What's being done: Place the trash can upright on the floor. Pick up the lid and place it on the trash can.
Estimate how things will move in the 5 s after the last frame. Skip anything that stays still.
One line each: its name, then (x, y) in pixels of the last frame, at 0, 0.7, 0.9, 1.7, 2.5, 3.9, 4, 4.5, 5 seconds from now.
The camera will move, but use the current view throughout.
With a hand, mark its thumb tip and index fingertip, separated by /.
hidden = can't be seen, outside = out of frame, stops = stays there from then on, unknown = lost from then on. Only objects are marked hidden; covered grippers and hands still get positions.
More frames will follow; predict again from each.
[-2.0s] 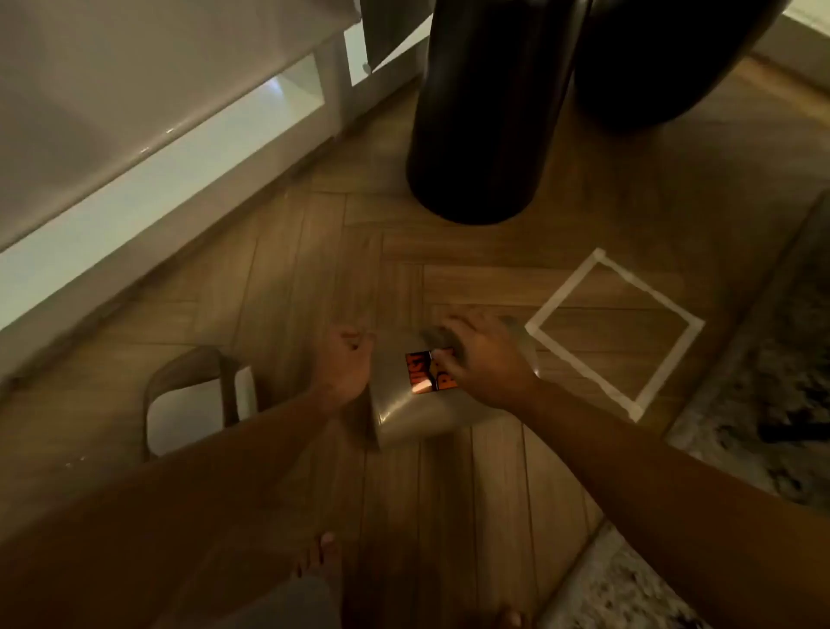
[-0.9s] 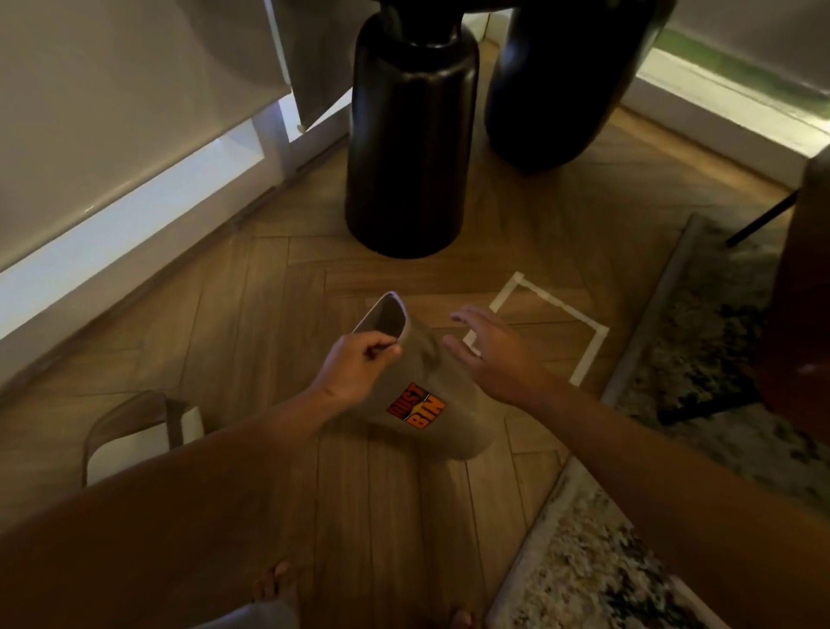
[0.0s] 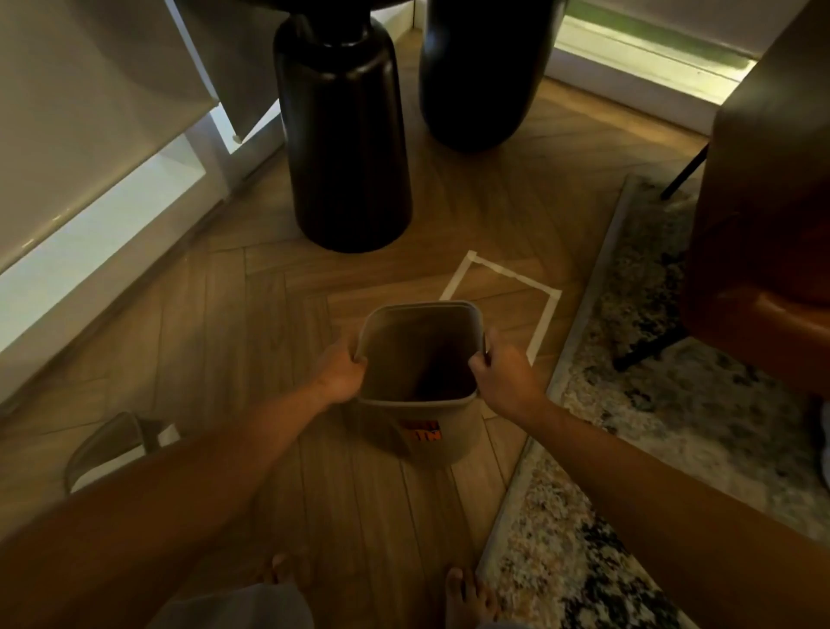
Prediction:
beige trash can body with orange sticker: (420, 383) (441, 379) (443, 379) (433, 408) stops
beige and white swing lid: (119, 450) (119, 450) (119, 450) (119, 450) (98, 472) (224, 344) (243, 345) (365, 378) (433, 324)
left hand: (364, 355)/(368, 340) (379, 358)/(383, 329) (382, 360)/(387, 330) (261, 367)/(257, 350) (163, 456)/(144, 450) (189, 298)/(203, 284) (209, 294)/(225, 277) (318, 303)/(331, 292) (348, 278)/(342, 264)
right hand: (473, 355)/(469, 341) (488, 398)/(499, 354) (491, 403)/(506, 355) (375, 349)/(381, 322) (200, 437)/(207, 421) (288, 316)/(319, 262) (301, 323)/(332, 262) (417, 354)/(444, 288) (517, 275)/(518, 274)

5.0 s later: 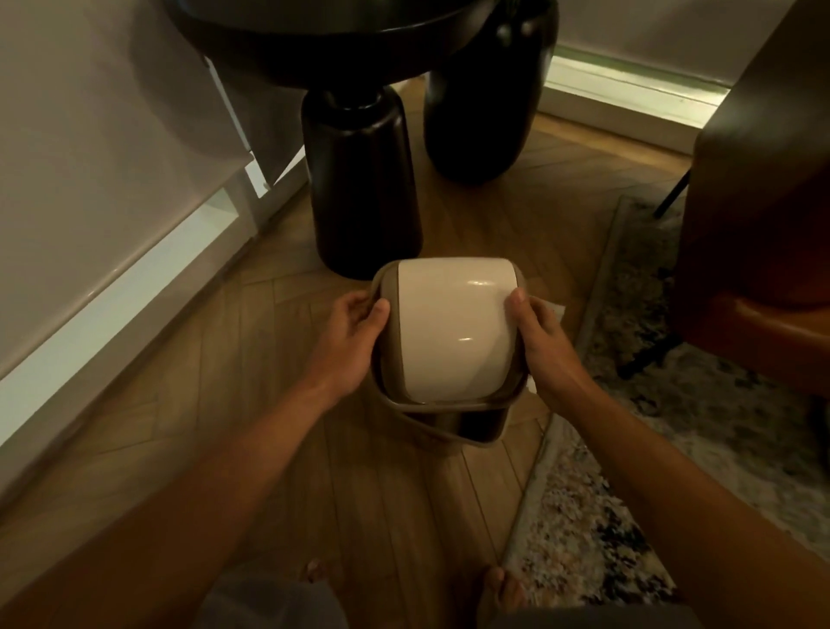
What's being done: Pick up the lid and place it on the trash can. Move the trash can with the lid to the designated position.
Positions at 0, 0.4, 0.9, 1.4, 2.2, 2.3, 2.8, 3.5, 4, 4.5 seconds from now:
beige and white swing lid: (450, 333) (468, 332) (466, 355) (467, 363) (463, 369) (464, 370) (458, 373) (459, 373) stops
left hand: (382, 301)/(372, 291) (417, 311)/(406, 298) (419, 342)/(412, 334) (422, 342)/(420, 334) (419, 352)/(409, 338) (419, 353)/(409, 339) (416, 368)/(403, 352) (419, 394)/(401, 357) (419, 378)/(405, 336) (425, 376)/(408, 344)
right hand: (514, 293)/(518, 292) (507, 321)/(509, 312) (496, 344)/(500, 332) (497, 365)/(504, 347) (488, 391)/(497, 375) (489, 391)/(498, 374) (478, 410)/(500, 363) (485, 424)/(498, 376) (473, 408)/(510, 347) (477, 400)/(504, 360)

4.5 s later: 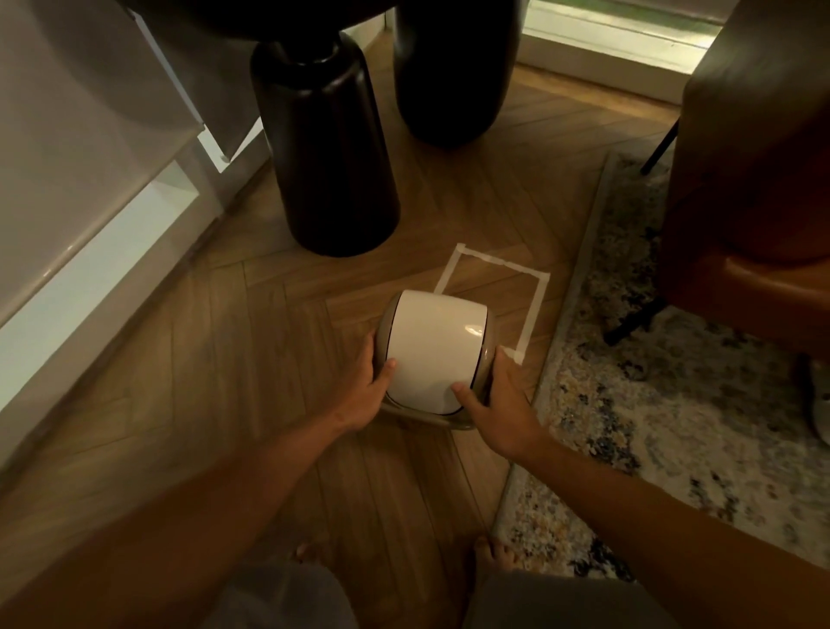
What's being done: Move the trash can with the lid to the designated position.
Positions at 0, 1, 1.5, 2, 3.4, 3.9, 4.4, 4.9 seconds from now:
beige trash can body with orange sticker: (423, 420) (429, 378) (440, 321) (441, 277) (474, 262) (481, 271) (496, 288) (518, 289)
beige and white swing lid: (436, 355) (437, 336) (441, 284) (442, 234) (470, 217) (478, 225) (497, 243) (515, 254)
left hand: (399, 358)/(380, 324) (418, 352)/(387, 312) (428, 334)/(391, 260) (430, 277)/(403, 222) (449, 259)/(427, 209) (449, 270)/(437, 225) (461, 287)/(453, 245) (485, 305)/(467, 231)
right hand: (454, 381)/(483, 336) (450, 380)/(497, 318) (458, 322)/(493, 266) (457, 270)/(490, 224) (487, 256)/(507, 223) (505, 269)/(522, 242) (524, 292)/(545, 263) (532, 314)/(564, 253)

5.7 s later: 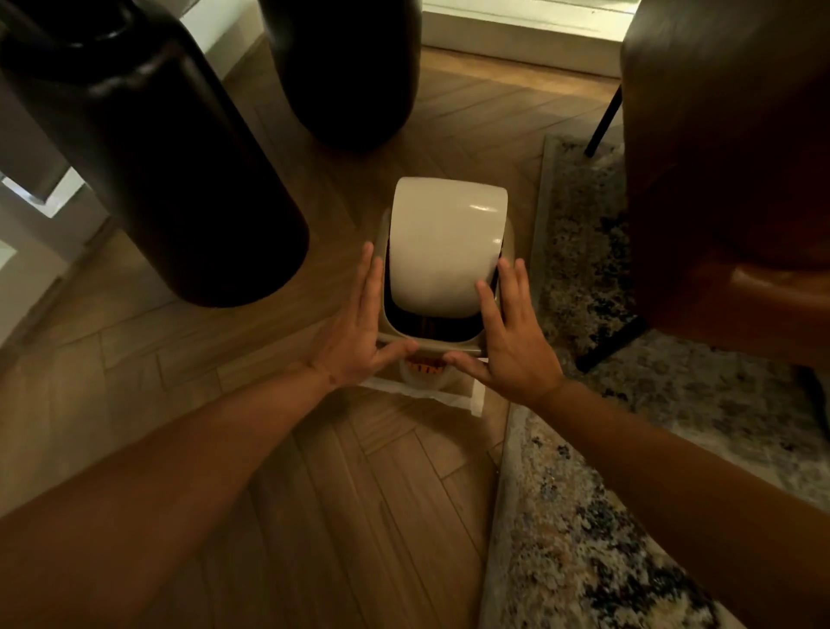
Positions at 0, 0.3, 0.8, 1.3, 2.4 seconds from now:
beige trash can body with orange sticker: (429, 370) (430, 349) (430, 338) stops
beige and white swing lid: (446, 262) (446, 255) (446, 244) stops
left hand: (417, 336)/(373, 252) (419, 315)/(374, 234) (418, 306)/(379, 222) (420, 304)/(381, 217) (409, 303)/(385, 221)
right hand: (445, 348)/(479, 278) (446, 323)/(478, 254) (444, 312)/(474, 246) (447, 314)/(486, 238) (449, 308)/(493, 233)

